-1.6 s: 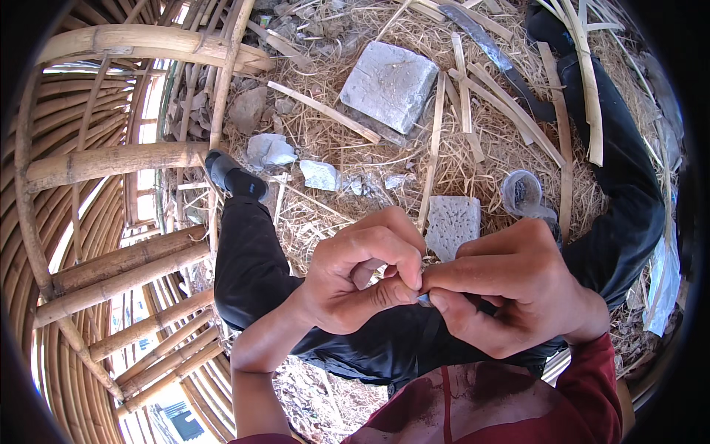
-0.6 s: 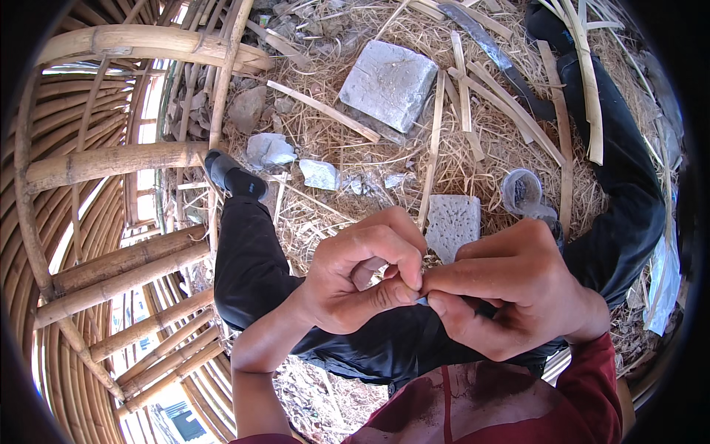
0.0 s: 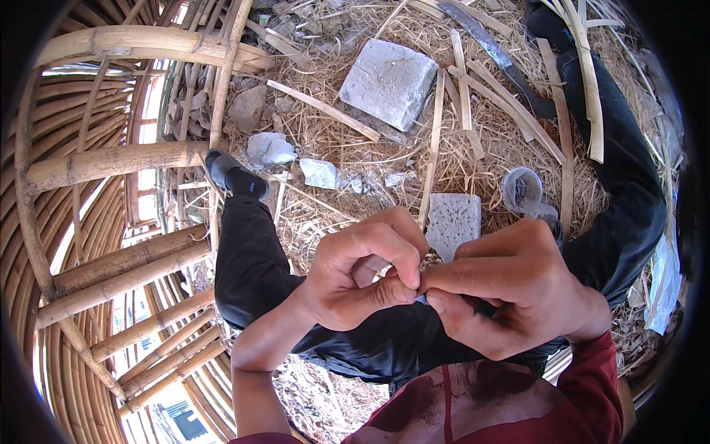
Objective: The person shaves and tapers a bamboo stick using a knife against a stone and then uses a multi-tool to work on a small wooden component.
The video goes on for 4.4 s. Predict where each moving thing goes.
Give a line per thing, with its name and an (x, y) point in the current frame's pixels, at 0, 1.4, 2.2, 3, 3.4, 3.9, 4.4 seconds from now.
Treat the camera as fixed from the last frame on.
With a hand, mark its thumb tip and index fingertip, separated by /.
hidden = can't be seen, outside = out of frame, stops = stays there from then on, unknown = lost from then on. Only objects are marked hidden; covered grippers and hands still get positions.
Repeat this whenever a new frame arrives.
black-handled hammer: (470, 301) (477, 304) (479, 304) (475, 299) (498, 288) (474, 297) (477, 298)
left hand: (418, 297)/(414, 281) (416, 295)/(416, 278) (415, 294)/(414, 274) (414, 293)/(413, 274) (410, 288)/(406, 266) (406, 294)/(396, 274) (417, 298)/(402, 283)
right hand: (442, 297)/(425, 285) (442, 295)/(429, 283) (441, 291)/(427, 280) (440, 292)/(426, 280) (434, 298)/(429, 271) (410, 304)/(412, 278) (426, 309)/(414, 280)

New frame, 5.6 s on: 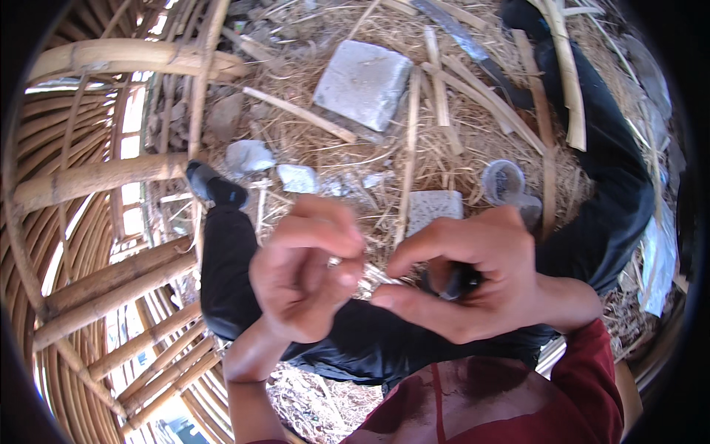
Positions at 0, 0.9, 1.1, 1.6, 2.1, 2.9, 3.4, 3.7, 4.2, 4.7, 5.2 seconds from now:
black-handled hammer: (458, 281) (380, 330) (385, 328) (517, 229) (477, 221) (370, 169) (391, 170) (422, 144) (417, 153) stops
left hand: (356, 272)/(345, 239) (321, 242)/(306, 210) (334, 251)/(313, 210) (390, 422)/(375, 382) (388, 371)/(374, 380) (356, 325)/(354, 298) (327, 265)/(316, 259) (319, 257)/(307, 249) (306, 250)/(286, 232) (318, 258)/(293, 231) (309, 250)/(286, 232)
right hand: (390, 295)/(398, 277) (360, 340)/(374, 325) (365, 340)/(382, 329) (437, 243)/(464, 240) (450, 218)/(473, 222) (491, 81)/(497, 104) (477, 80)/(474, 99) (478, 91)/(481, 91) (490, 102)/(493, 93) (466, 110)/(459, 102) (450, 136)/(437, 119)

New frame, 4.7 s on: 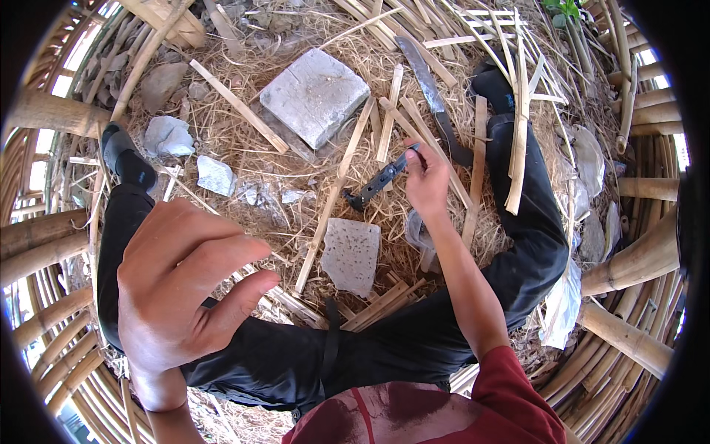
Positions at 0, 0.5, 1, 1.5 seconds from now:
black-handled hammer: (380, 179) (380, 179) (380, 179) (376, 195)
left hand: (271, 281)/(254, 246) (260, 269)/(242, 244) (268, 278)/(249, 239) (265, 274)/(249, 233)
right hand: (410, 152)/(406, 143) (390, 173)/(384, 154) (384, 190)/(376, 167) (389, 190)/(390, 189)

